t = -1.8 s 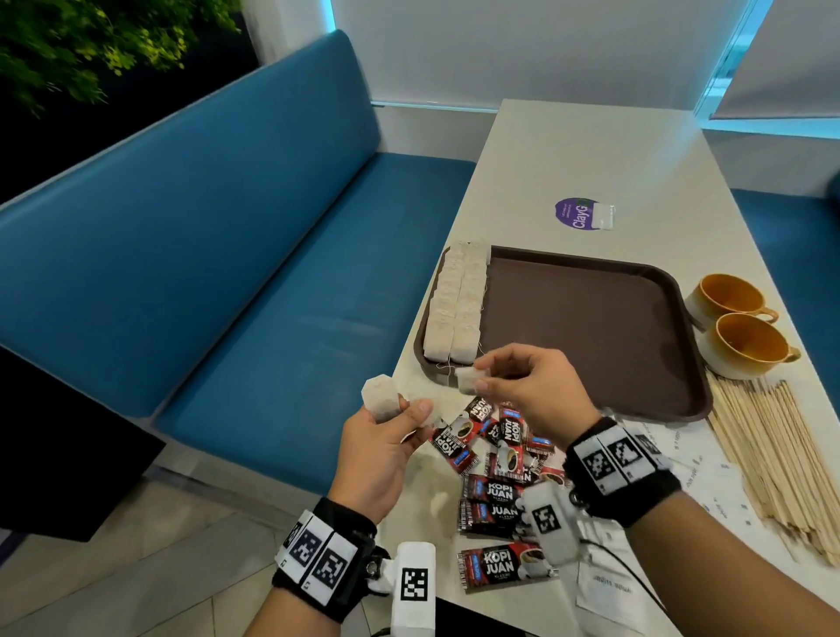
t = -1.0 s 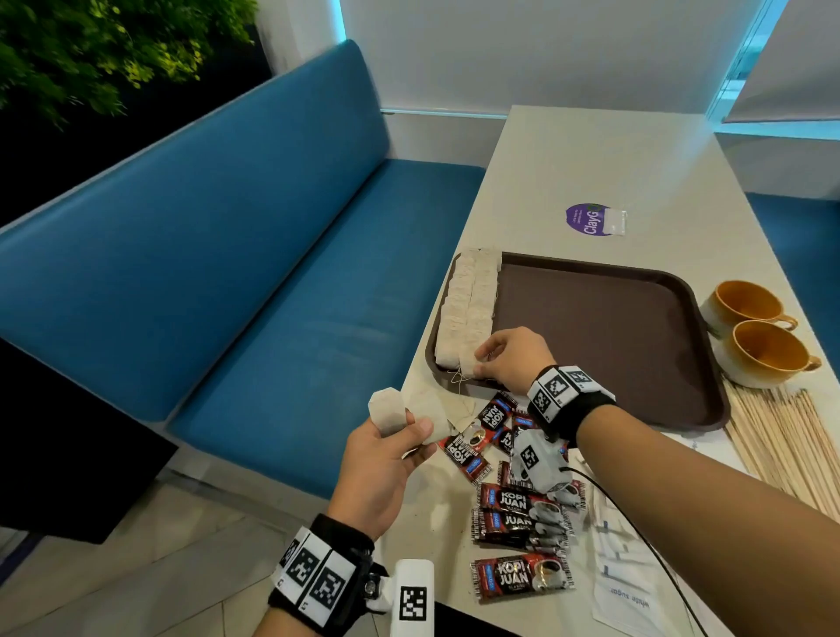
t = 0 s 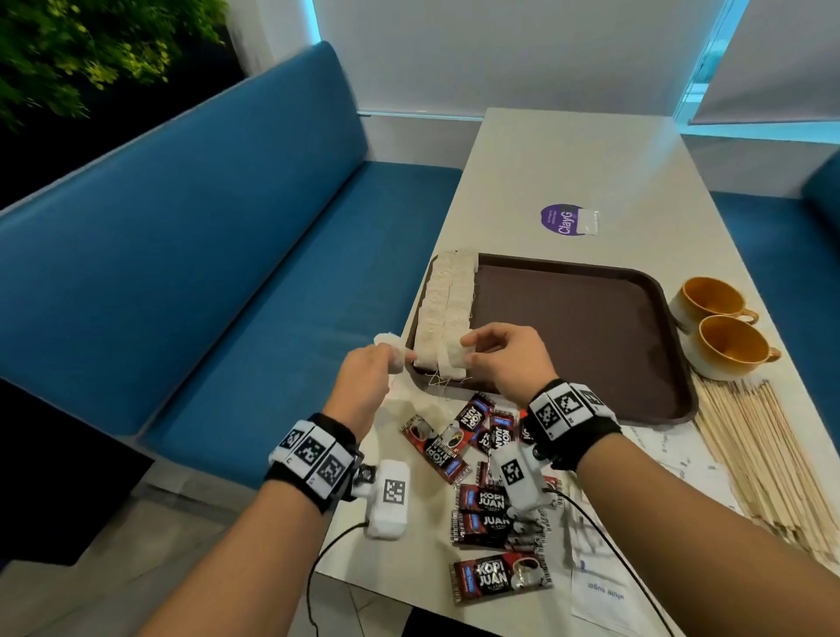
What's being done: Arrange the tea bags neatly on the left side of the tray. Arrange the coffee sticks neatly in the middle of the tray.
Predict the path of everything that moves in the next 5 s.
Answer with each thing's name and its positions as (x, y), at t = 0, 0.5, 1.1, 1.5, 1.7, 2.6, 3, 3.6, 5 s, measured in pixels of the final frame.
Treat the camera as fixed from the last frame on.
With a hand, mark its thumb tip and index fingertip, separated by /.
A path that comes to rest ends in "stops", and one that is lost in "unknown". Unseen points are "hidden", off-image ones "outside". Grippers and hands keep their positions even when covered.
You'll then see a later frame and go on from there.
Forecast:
white tea bag: (453, 356) (454, 364) (453, 367) (450, 363) (450, 363) (456, 374) stops
white tea bag: (390, 349) (428, 360) (430, 358) (428, 357) (427, 356) (430, 367) stops
Kopi Juan coffee stick: (500, 575) (500, 575) (500, 575) (500, 575) (500, 575) (500, 578) (496, 598) hidden (517, 569)
Kopi Juan coffee stick: (434, 449) (434, 449) (434, 449) (434, 449) (434, 449) (434, 449) (434, 449) (434, 449) (442, 488)
left hand: (390, 363)/(413, 368) (433, 358)/(424, 343) (433, 361)/(436, 363) (434, 358)/(437, 361) (420, 365)/(437, 365) (472, 559)/(481, 558) (477, 518)/(505, 490) (488, 506)/(490, 494) (430, 491)/(444, 452)
right hand: (466, 360)/(465, 347) (462, 376)/(457, 366) (457, 372)/(458, 366) (446, 369)/(444, 368) (448, 365)/(445, 365) (525, 559)/(521, 552) (516, 619)/(488, 585) (527, 585)/(518, 581) (514, 493)/(515, 485)

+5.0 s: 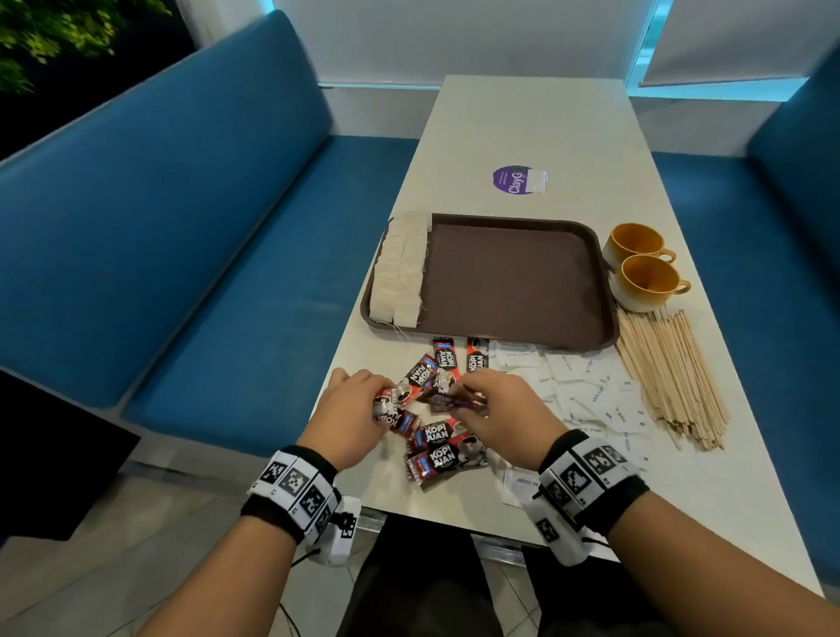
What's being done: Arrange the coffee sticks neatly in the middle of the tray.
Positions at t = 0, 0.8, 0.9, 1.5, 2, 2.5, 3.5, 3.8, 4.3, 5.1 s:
Kopi Juan coffee stick: (446, 458) (446, 458) (446, 458) (446, 458) (446, 458) (446, 458) (436, 462) (421, 461) hidden hidden
Kopi Juan coffee stick: (394, 414) (377, 381) (386, 374) hidden hidden hidden hidden hidden hidden hidden
bunch of coffee sticks: hidden hidden hidden (407, 379) (405, 377) (371, 389) (411, 451) (402, 452) (385, 424) (465, 382)
left hand: (384, 418)/(396, 385) (373, 408)/(375, 405) (380, 395)/(390, 386) (414, 396)/(394, 387) (405, 393)/(395, 366) (369, 413)/(360, 413) (421, 467)/(423, 452) (418, 475)/(407, 451) (400, 438)/(378, 446) (472, 400)/(476, 371)
right hand: (452, 409)/(453, 403) (485, 412)/(462, 412) (475, 420)/(463, 422) (448, 454)/(436, 422) (452, 430)/(463, 424) (531, 398)/(514, 379) (465, 428)/(468, 427) (452, 437)/(456, 424) (461, 429)/(471, 429) (545, 370)/(542, 387)

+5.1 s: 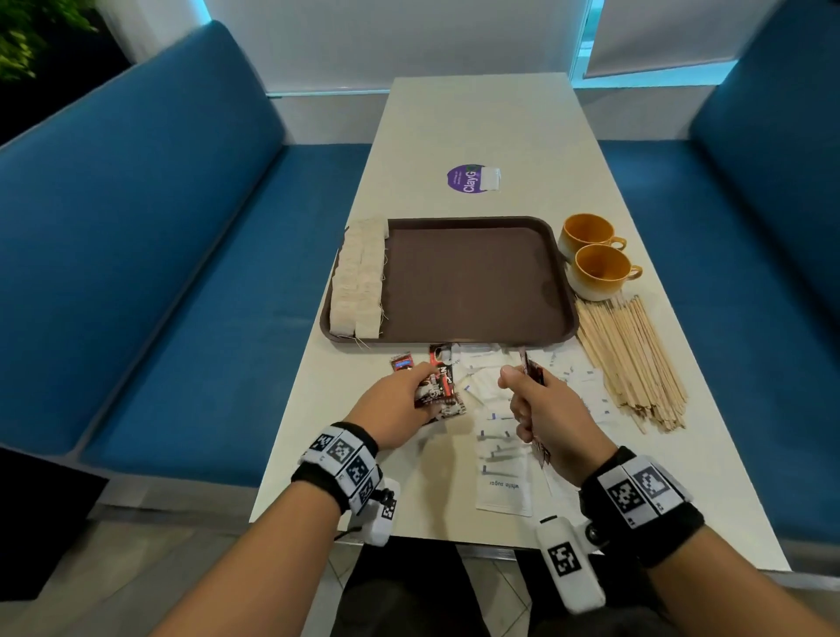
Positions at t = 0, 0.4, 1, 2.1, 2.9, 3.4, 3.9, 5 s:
Kopi Juan coffee stick: (442, 368) (424, 422) hidden hidden hidden hidden hidden hidden
bunch of coffee sticks: (430, 389) (404, 446) (390, 418) (397, 436) (328, 396) (313, 430) (314, 433) (435, 424)
left hand: (438, 407)/(441, 376) (416, 466)/(424, 431) (411, 427)/(380, 438) (385, 461)/(395, 432) (341, 416)/(329, 418) (339, 443)/(340, 417) (341, 425)/(333, 448) (472, 436)/(469, 416)
right hand: (505, 370)/(504, 387) (474, 386)/(465, 396) (411, 418)/(432, 396) (428, 390)/(455, 394) (427, 426)/(415, 430) (409, 462)/(409, 450) (407, 466)/(412, 451) (423, 371)/(422, 376)

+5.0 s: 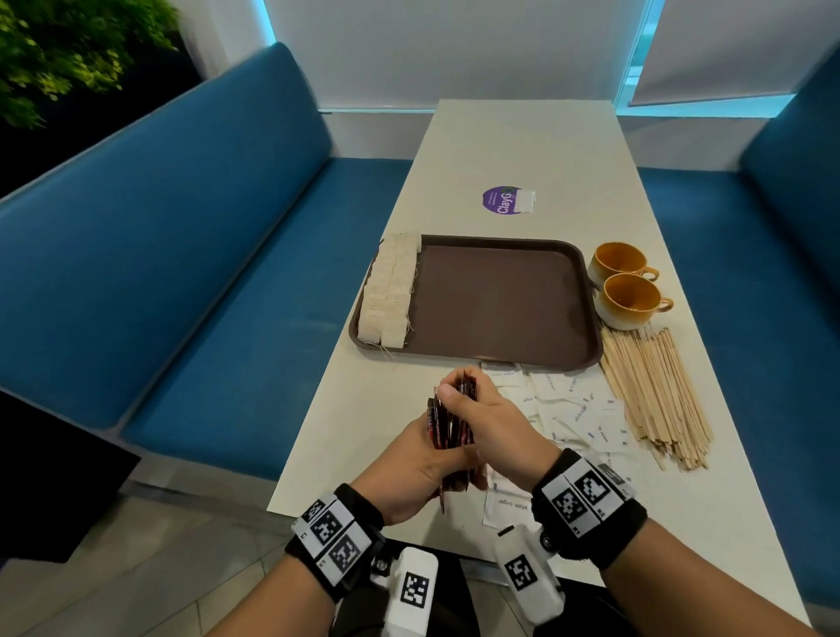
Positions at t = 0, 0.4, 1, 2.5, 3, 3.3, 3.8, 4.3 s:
bunch of coffee sticks: (450, 436) (439, 428) (445, 429) (436, 425) (419, 428) (423, 431) (404, 418) (396, 364)
Kopi Juan coffee stick: hidden hidden hidden (465, 407) (471, 422) (487, 421) (473, 409) (471, 355)
left hand: (485, 451)/(483, 432) (468, 421)/(467, 430) (475, 432)/(480, 427) (460, 442)/(478, 416) (456, 436)/(460, 419) (454, 440)/(465, 423) (445, 422)/(447, 412) (433, 362)/(423, 361)
right hand: (442, 384)/(442, 388) (436, 441)/(460, 325) (442, 498)/(432, 354) (462, 401)/(464, 349) (476, 405)/(481, 388) (475, 417)/(471, 401) (485, 412)/(495, 393) (499, 362)/(501, 353)

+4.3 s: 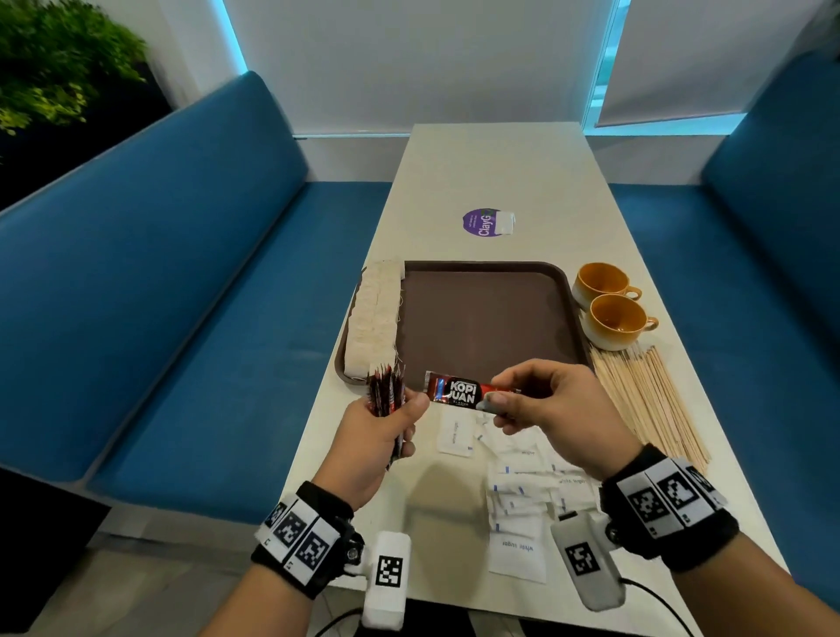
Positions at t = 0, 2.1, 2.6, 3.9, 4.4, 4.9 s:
bunch of coffee sticks: (387, 405) (385, 371) (367, 386) (357, 401) (362, 376) (375, 390)
Kopi Juan coffee stick: (466, 393) (429, 268) stops
Kopi Juan coffee stick: hidden hidden (384, 377) (428, 394) (441, 285) (430, 273)
left hand: (427, 401)/(416, 400) (420, 376)/(400, 365) (398, 394)/(406, 380) (403, 401)/(391, 389) (390, 371)/(383, 361) (403, 392)/(400, 384)
right hand: (495, 400)/(496, 389) (451, 261)/(458, 262) (434, 333)/(432, 329) (466, 392)/(463, 384) (467, 294)/(470, 287) (440, 261)/(456, 279)

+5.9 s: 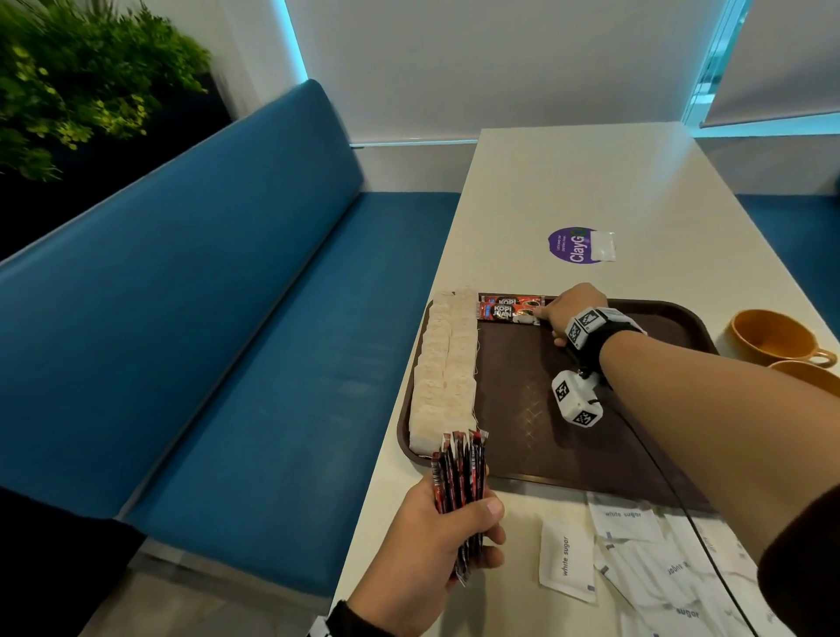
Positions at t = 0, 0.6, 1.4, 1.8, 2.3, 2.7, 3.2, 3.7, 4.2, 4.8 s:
bunch of coffee sticks: (461, 496) (456, 508) outside outside outside outside (473, 601) (446, 548) (443, 526) (441, 526)
Kopi Juan coffee stick: hidden (475, 495) outside outside outside outside (616, 617) (556, 361) (513, 320) (511, 322)
left hand: (505, 509)/(495, 481) (484, 508)/(498, 491) outside/(570, 625) outside outside outside outside/(520, 585) (491, 522)/(486, 514) (488, 507)/(481, 497) (488, 516)/(478, 501)
right hand: (527, 310)/(550, 322) (548, 308)/(549, 313) outside outside outside/(692, 618) outside (682, 621)/(694, 562) (587, 372)/(592, 361) (534, 325)/(543, 324) (527, 324)/(548, 317)

